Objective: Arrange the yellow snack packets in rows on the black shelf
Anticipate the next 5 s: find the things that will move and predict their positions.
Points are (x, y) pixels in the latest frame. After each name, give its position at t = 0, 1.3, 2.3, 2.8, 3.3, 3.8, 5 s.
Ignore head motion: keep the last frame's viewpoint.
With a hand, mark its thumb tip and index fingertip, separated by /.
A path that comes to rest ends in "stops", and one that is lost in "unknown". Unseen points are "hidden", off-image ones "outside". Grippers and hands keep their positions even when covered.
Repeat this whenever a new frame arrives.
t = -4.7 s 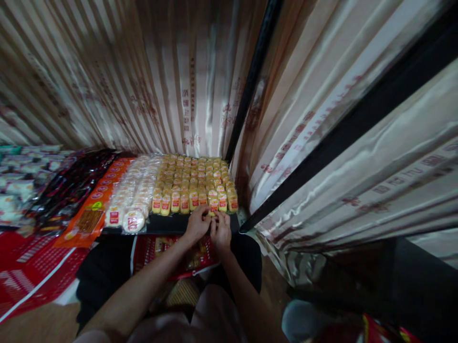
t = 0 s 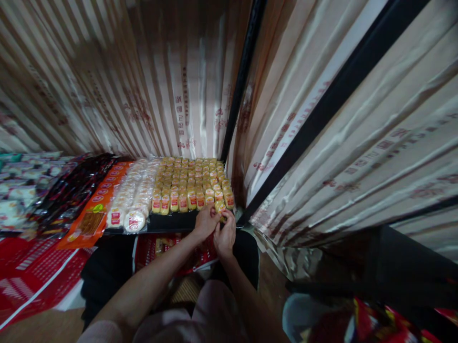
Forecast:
yellow snack packet with red label: hidden hidden hidden hidden hidden (181, 247) (194, 216)

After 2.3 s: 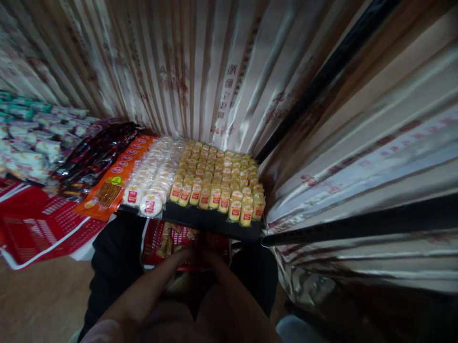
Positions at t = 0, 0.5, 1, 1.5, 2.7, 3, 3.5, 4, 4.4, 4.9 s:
yellow snack packet with red label: hidden hidden hidden (194, 243) (217, 219) (222, 211) stops

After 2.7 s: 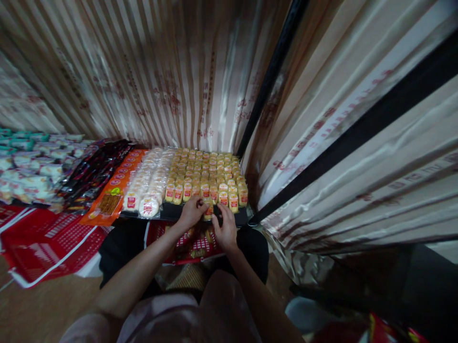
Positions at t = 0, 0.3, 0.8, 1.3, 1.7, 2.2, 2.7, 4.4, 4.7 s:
yellow snack packet with red label: (208, 209) (212, 202) stops
left hand: (207, 206)/(205, 203) (210, 198)/(209, 197) (212, 197)/(211, 192) (208, 205)/(208, 204) (209, 206)/(210, 206) (211, 205)/(212, 207) (208, 211)/(209, 213) unknown
right hand: (215, 216)/(216, 205) (221, 215)/(223, 201) (217, 219)/(212, 206) (216, 220)/(212, 207) (221, 218)/(221, 205) (224, 217)/(229, 204) (221, 226)/(219, 215) unknown

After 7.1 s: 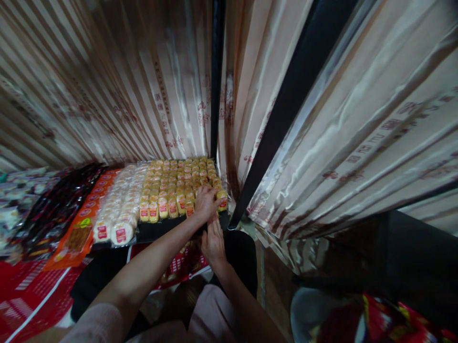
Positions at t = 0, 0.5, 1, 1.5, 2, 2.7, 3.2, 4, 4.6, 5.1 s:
left hand: (222, 199)/(218, 192) (222, 203)/(218, 197) (218, 204)/(218, 194) (220, 204)/(221, 193) (224, 203)/(227, 195) (225, 201)/(227, 200) (225, 202)/(227, 199) (223, 204)/(224, 203) unknown
right hand: (207, 232)/(208, 215) (212, 231)/(212, 215) (212, 231)/(216, 214) (211, 230)/(217, 213) (212, 230)/(216, 213) (210, 229)/(215, 215) (210, 229)/(213, 214) (211, 228)/(216, 214) stops

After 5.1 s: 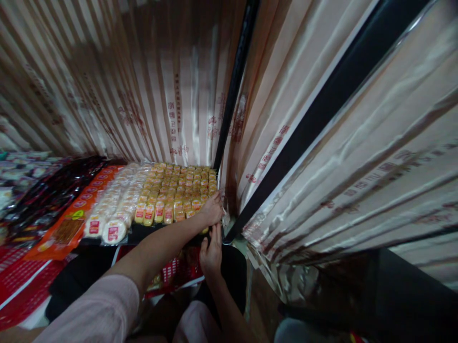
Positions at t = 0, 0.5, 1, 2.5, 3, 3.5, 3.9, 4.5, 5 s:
left hand: (222, 211)/(220, 213) (198, 247)/(205, 240) (185, 236)/(193, 228) (201, 218)/(200, 211) (200, 230)/(200, 224) (200, 227)/(200, 222) (200, 227)/(201, 222) (193, 230)/(186, 212) (197, 228)/(193, 211)
right hand: (207, 239)/(213, 224) (197, 262)/(195, 249) (203, 235)/(208, 225) (208, 230)/(216, 218) (208, 230)/(216, 218) (208, 229)/(213, 217) (207, 231)/(206, 220) stops

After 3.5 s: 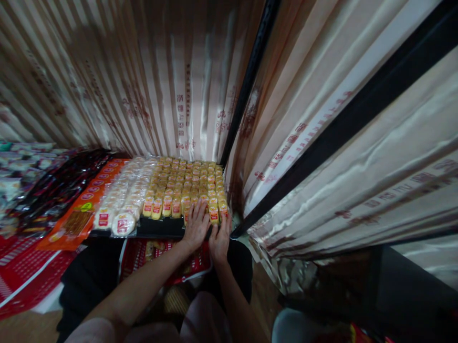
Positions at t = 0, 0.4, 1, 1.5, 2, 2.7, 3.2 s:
left hand: (209, 222)/(208, 217) (209, 222)/(209, 217) (202, 225)/(195, 207) (205, 222)/(202, 206) (202, 224)/(198, 207) (191, 222)/(188, 212) (192, 222)/(191, 213)

